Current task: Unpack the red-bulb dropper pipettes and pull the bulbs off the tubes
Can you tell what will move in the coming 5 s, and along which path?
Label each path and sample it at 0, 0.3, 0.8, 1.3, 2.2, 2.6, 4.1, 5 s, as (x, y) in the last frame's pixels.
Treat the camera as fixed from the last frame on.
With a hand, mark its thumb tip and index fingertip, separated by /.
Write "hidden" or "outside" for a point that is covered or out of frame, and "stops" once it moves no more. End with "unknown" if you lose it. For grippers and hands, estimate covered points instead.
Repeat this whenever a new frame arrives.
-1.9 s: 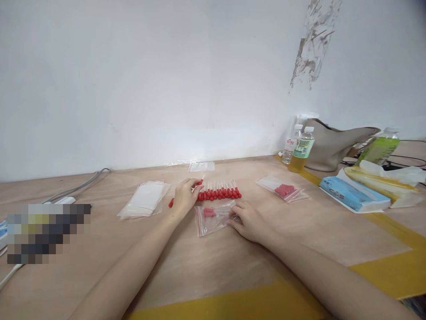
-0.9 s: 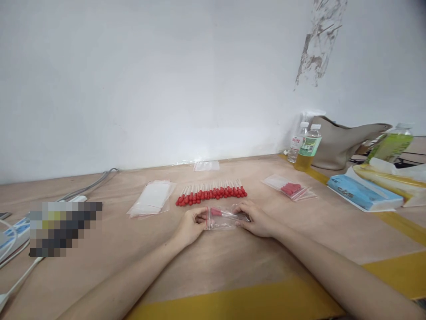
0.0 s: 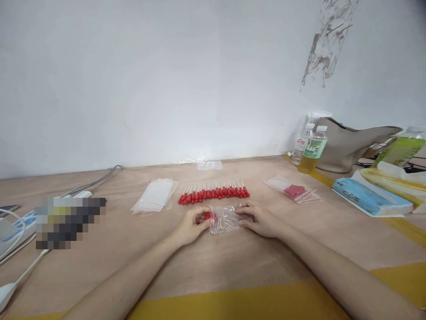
clear zip bag: (226, 220) (224, 219) (224, 218) (225, 222) (223, 230) (158, 187) (154, 194) (154, 194)
clear zip bag: (288, 188) (288, 188) (288, 188) (288, 188) (283, 186) (286, 187) (213, 233) (205, 237)
bunch of red-bulb pipettes: (214, 216) (176, 193) (213, 186) hidden hidden hidden hidden hidden
left hand: (215, 220)/(216, 215) (176, 192)/(175, 188) (210, 188)/(217, 187) (215, 207)/(221, 202) (214, 230)/(208, 220) (151, 187)/(145, 186) (213, 238)/(219, 218) (220, 220)/(230, 219)
right hand: (241, 223)/(234, 213) (241, 224)/(234, 214) (241, 223)/(234, 214) (239, 227)/(232, 211) (272, 192)/(277, 186) (289, 193)/(287, 193) (229, 212)/(232, 213) (218, 224)/(226, 230)

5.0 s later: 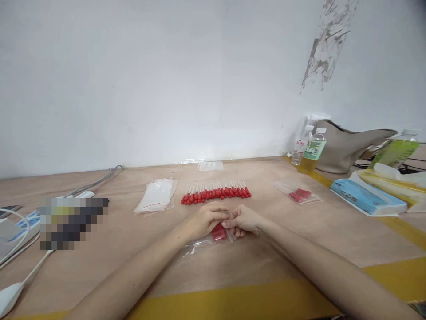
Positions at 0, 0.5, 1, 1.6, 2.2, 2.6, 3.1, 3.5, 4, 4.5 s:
clear zip bag: (210, 236) (210, 236) (210, 237) (213, 238) (216, 228) (218, 224) stops
bunch of red-bulb pipettes: hidden hidden hidden hidden (215, 219) (216, 219) (215, 218) (217, 220) (226, 219) (229, 216)
right hand: (221, 224)/(229, 229) (226, 221)/(231, 225) (227, 224)/(231, 228) (226, 218)/(231, 224) (236, 220)/(229, 219) (226, 222)/(222, 220) (222, 228)/(221, 215) (221, 227)/(220, 220) (229, 231)/(223, 219) (231, 221)/(224, 214)

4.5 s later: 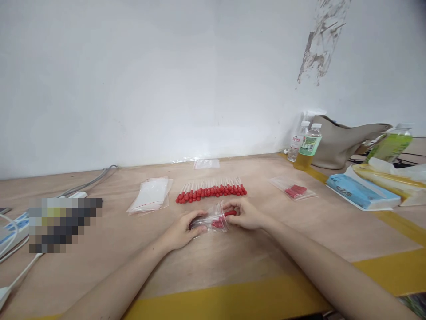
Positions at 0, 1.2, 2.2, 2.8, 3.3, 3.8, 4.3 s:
bunch of red-bulb pipettes: (224, 214) (250, 183) (249, 184) (248, 185) (250, 185) hidden hidden
bunch of red-bulb pipettes: (212, 225) (209, 224) (209, 224) (208, 225) (208, 226) (210, 229) (226, 220)
left hand: (206, 227)/(208, 214) (202, 228)/(204, 213) (201, 228)/(204, 213) (202, 228)/(205, 213) (202, 232)/(206, 214) (204, 240)/(209, 215) (200, 241)/(206, 214)
right hand: (226, 219)/(219, 212) (248, 184)/(249, 184) (249, 185)/(247, 183) (248, 186)/(246, 186) (248, 186)/(246, 187) (218, 237)/(215, 227) (234, 226)/(229, 218)

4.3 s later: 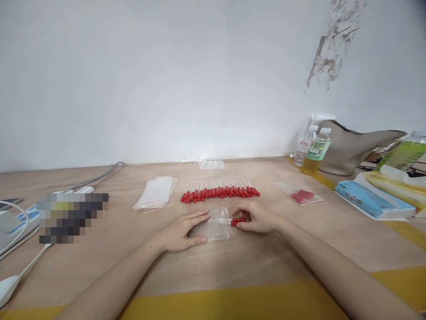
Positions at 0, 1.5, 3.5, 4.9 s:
clear zip bag: (212, 226) (194, 227) (152, 195) (152, 195)
clear zip bag: (299, 193) (299, 193) (211, 234) (218, 223)
bunch of red-bulb pipettes: (231, 221) (244, 181) hidden hidden
left hand: (205, 242)/(211, 215) (191, 213)/(189, 211) (212, 229)/(215, 221) (209, 218)/(207, 223)
right hand: (239, 228)/(234, 219) (239, 182)/(242, 183) unknown

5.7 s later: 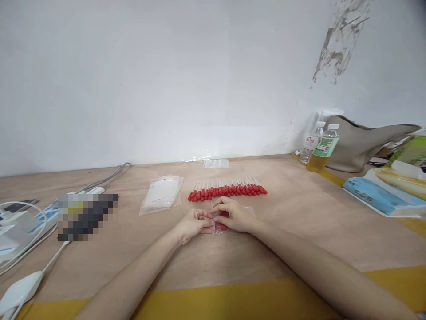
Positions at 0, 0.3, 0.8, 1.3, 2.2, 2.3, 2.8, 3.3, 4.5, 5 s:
clear zip bag: (230, 220) (235, 227) (236, 234) (232, 231) (231, 235) (229, 235) (231, 229) (228, 218) (228, 215) (225, 214)
bunch of red-bulb pipettes: hidden hidden hidden hidden hidden hidden (225, 226) (223, 223) (209, 216) (159, 176)
left hand: (218, 223)/(216, 221) (219, 225)/(220, 223) (218, 225)/(218, 225) (217, 216)/(212, 222) (216, 216)/(212, 223) (215, 215)/(210, 221) (214, 218)/(220, 217) (212, 219)/(216, 222) (214, 218)/(215, 216) (159, 178)/(155, 175)
right hand: (216, 219)/(210, 216) (218, 216)/(212, 223) (218, 218)/(216, 223) (216, 216)/(214, 220) (218, 218)/(215, 220) (219, 216)/(216, 218) (228, 204)/(228, 205) (240, 228)/(236, 218) (240, 220)/(237, 217) (241, 221)/(238, 219)

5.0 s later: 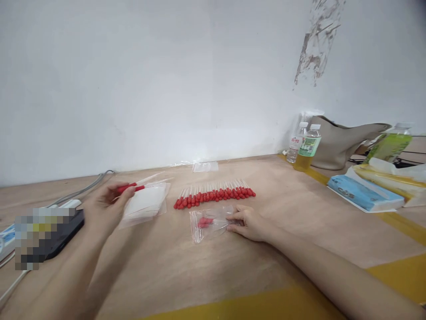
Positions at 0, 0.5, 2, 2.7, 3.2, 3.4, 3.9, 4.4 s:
bunch of red-bulb pipettes: (138, 186) (185, 194) hidden hidden hidden hidden hidden hidden
bunch of red-bulb pipettes: (212, 221) (212, 221) (213, 224) (158, 183) (215, 185) (218, 183) (231, 187) hidden
left hand: (137, 188)/(134, 184) (188, 191)/(190, 191) (208, 228)/(211, 225) (156, 191)/(158, 186) (218, 185)/(218, 186) (221, 183)/(218, 185) (239, 187)/(232, 186) (208, 237)/(216, 217)
right hand: (228, 228)/(226, 226) (229, 228)/(227, 226) (235, 228)/(233, 227) (236, 229)/(231, 225) (235, 229)/(230, 225) (236, 229)/(230, 225) (235, 229)/(230, 225) (229, 221)/(224, 215)

